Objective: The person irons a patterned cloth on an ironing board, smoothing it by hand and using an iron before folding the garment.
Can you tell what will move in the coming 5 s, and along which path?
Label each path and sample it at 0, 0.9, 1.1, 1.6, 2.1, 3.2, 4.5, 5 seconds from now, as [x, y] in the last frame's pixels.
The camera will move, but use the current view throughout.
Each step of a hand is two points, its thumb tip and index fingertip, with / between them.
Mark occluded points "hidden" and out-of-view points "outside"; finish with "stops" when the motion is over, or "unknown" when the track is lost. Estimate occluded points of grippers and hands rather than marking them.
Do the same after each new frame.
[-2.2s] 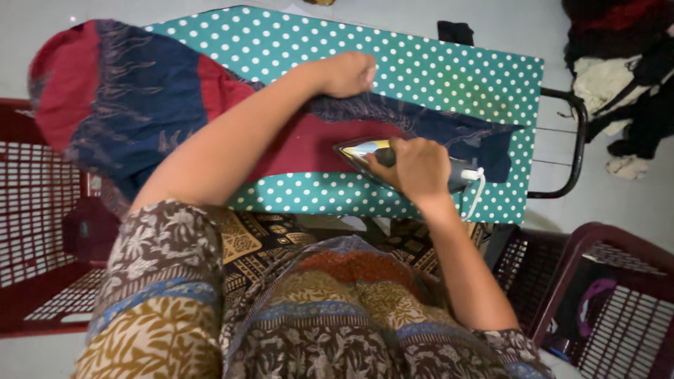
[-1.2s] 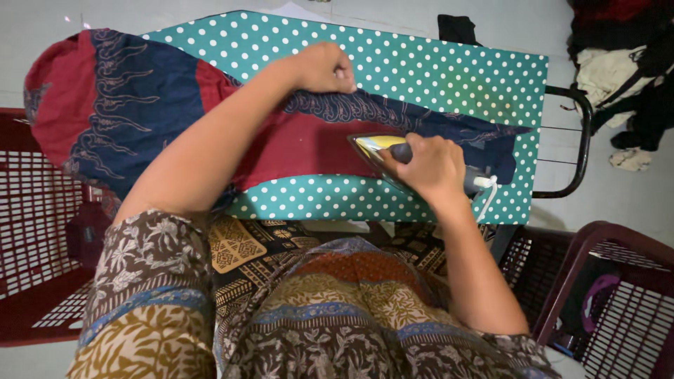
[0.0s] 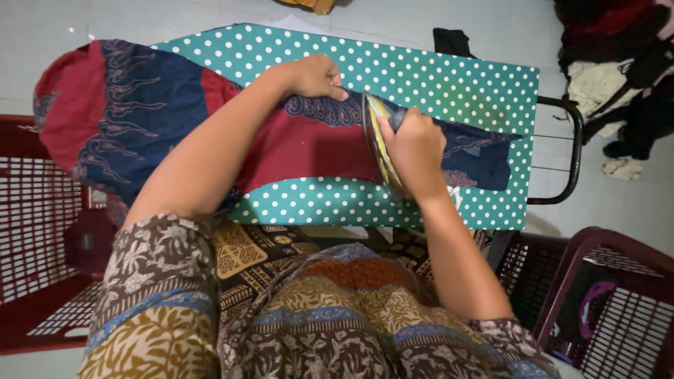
grey and yellow clothes iron: [398, 145] [374, 121] [376, 138] [351, 113] [355, 153] [284, 114] [246, 115] [266, 100]
left hand: [342, 100]/[333, 90] [291, 102]/[261, 81] [287, 96]/[270, 82] [271, 100]/[236, 78] [254, 86]/[241, 67] [202, 56]/[195, 55] [186, 152]/[162, 120] [183, 154]/[160, 121]
right hand: [379, 117]/[404, 121] [351, 94]/[378, 93] [350, 115]/[375, 113] [325, 90]/[352, 88] [317, 153]/[346, 145] [248, 118]/[267, 99] [211, 78]/[240, 66] [237, 70]/[265, 55]

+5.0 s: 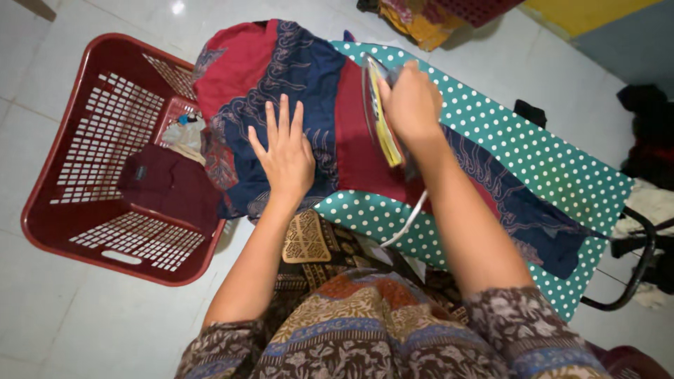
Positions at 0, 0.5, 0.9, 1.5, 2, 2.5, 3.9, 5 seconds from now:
grey and yellow clothes iron: [392, 116] [409, 163] [435, 192] [515, 250] [596, 309] [653, 248] [673, 250] [673, 250]
red and navy batik shirt: [350, 137] [350, 137] [350, 137] [350, 137] [350, 137] [350, 137] [344, 118] [340, 120]
left hand: [302, 136]/[298, 103] [298, 138]/[295, 103] [295, 136]/[293, 101] [295, 130]/[292, 97] [382, 179]/[388, 162] [423, 220]/[435, 210] [504, 207]/[517, 196] [494, 173]/[507, 158]
right hand: [379, 83]/[407, 79] [394, 141]/[418, 136] [420, 168]/[443, 166] [495, 221]/[523, 221] [607, 274]/[613, 286] [667, 219]/outside [570, 224]/[592, 226] [560, 240]/[566, 234]

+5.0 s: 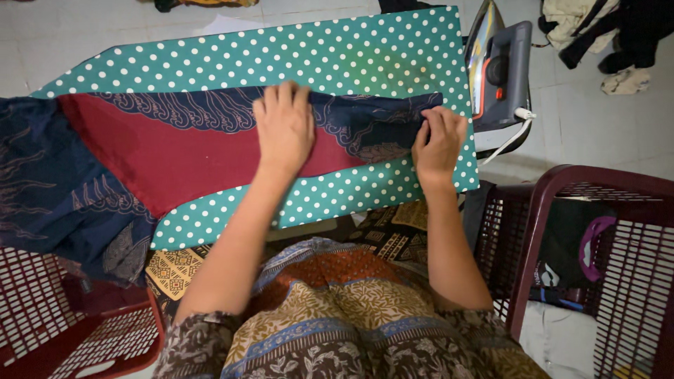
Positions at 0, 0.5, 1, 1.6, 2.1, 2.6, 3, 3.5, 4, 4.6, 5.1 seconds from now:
left hand: [309, 109]/[307, 87] [334, 129]/[337, 112] [345, 126]/[345, 105] [363, 100]/[360, 98] [371, 88]/[365, 91] [386, 91]/[380, 87] [388, 87]/[389, 70] [369, 130]/[369, 116] [356, 152]/[365, 131] [395, 170]/[398, 155] [360, 156]/[370, 150]
right hand: [426, 122]/[424, 114] [425, 123]/[424, 115] [426, 123]/[423, 114] [423, 120]/[427, 109] [394, 119]/[394, 112] [402, 122]/[397, 117] [405, 133]/[395, 120] [398, 125]/[396, 114] [401, 132]/[398, 124] [441, 96]/[451, 103] [426, 169]/[402, 150]

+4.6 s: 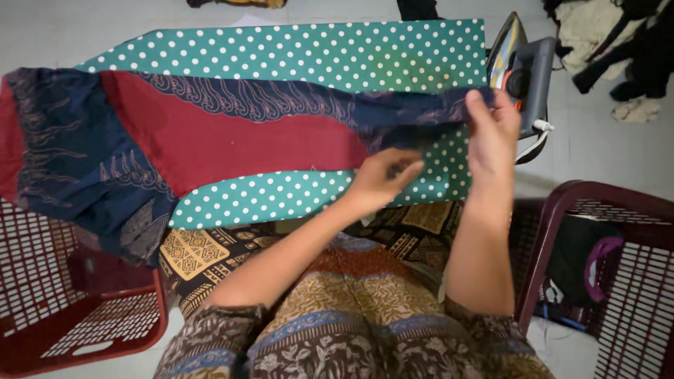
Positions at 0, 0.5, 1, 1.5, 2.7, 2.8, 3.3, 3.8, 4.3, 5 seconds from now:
red and navy batik shirt: [187, 135] [187, 137] [190, 141] [187, 144] [191, 152] [192, 154] [192, 147] [189, 148] [185, 146] [194, 163]
left hand: [414, 166]/[417, 152] [380, 150]/[389, 145] [365, 169]/[362, 169] [341, 154]/[372, 146] [321, 171]/[374, 162] [330, 171]/[377, 165] [438, 244]/[421, 183] [440, 221]/[433, 214] [453, 237]/[440, 227] [175, 149]/[167, 124]
right hand: [463, 97]/[472, 104] [446, 166]/[421, 146] [438, 154]/[432, 141] [439, 156]/[430, 138] [466, 162]/[440, 147] [473, 167]/[446, 148] [469, 180]/[441, 160] [435, 168]/[412, 156] [372, 136]/[351, 127] [362, 105]/[349, 96]

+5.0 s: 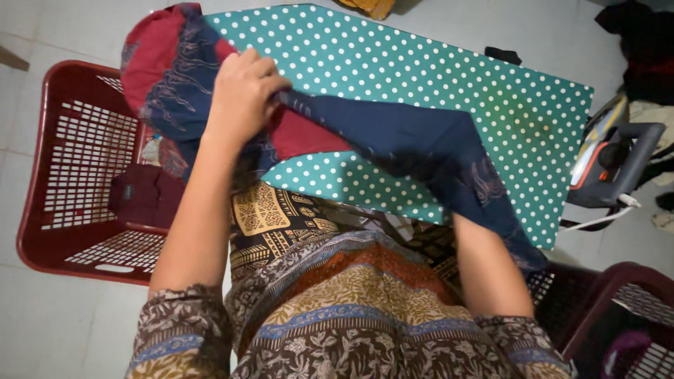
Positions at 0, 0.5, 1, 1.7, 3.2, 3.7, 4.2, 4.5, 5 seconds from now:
red and navy batik shirt: [295, 121] [286, 126] [286, 113] [290, 106] [276, 98] [282, 93] [276, 96] [273, 96] [288, 97]
left hand: [285, 101]/[292, 77] [253, 114]/[257, 103] [247, 75]/[248, 68] [361, 125]/[372, 96] [363, 83]/[364, 54] [433, 108]/[445, 105] [407, 127]/[418, 111] [403, 137]/[413, 119] [393, 114]/[396, 123]
right hand: [467, 121]/[454, 110] [533, 143]/[529, 137] [590, 197]/[600, 187] [549, 159]/[547, 154] [511, 139]/[524, 117] [500, 134]/[501, 127] [506, 134]/[508, 126] [495, 120]/[502, 103] [507, 144]/[512, 134]

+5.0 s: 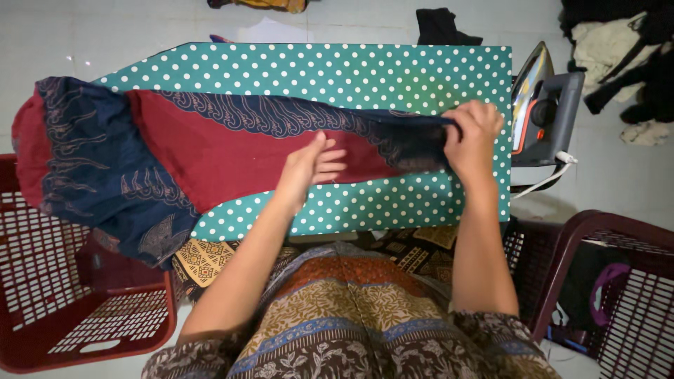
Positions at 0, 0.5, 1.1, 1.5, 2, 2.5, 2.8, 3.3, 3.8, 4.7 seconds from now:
grey and yellow clothes iron: [544, 112] [544, 112] [544, 112] [544, 112] [544, 112] [544, 112] [544, 112] [548, 104] [653, 154] [506, 124]
red and navy batik shirt: [209, 149] [218, 141] [228, 142] [220, 145] [219, 149] [219, 150] [219, 153] [215, 145] stops
left hand: [321, 134]/[332, 138] [317, 76]/[317, 80] [298, 92]/[284, 99] [297, 91]/[286, 95] [402, 143]/[404, 131] [429, 125]/[441, 99] [414, 141]/[430, 118] [415, 161]/[421, 123] [438, 149]/[446, 120] [324, 101]/[307, 92]
right hand: [444, 129]/[444, 119] [482, 121]/[472, 113] [480, 118]/[474, 119] [449, 130]/[460, 104] [456, 132]/[456, 126] [459, 130]/[459, 125] [461, 131]/[460, 126] [558, 88]/[579, 90] outside [468, 117]/[499, 114]

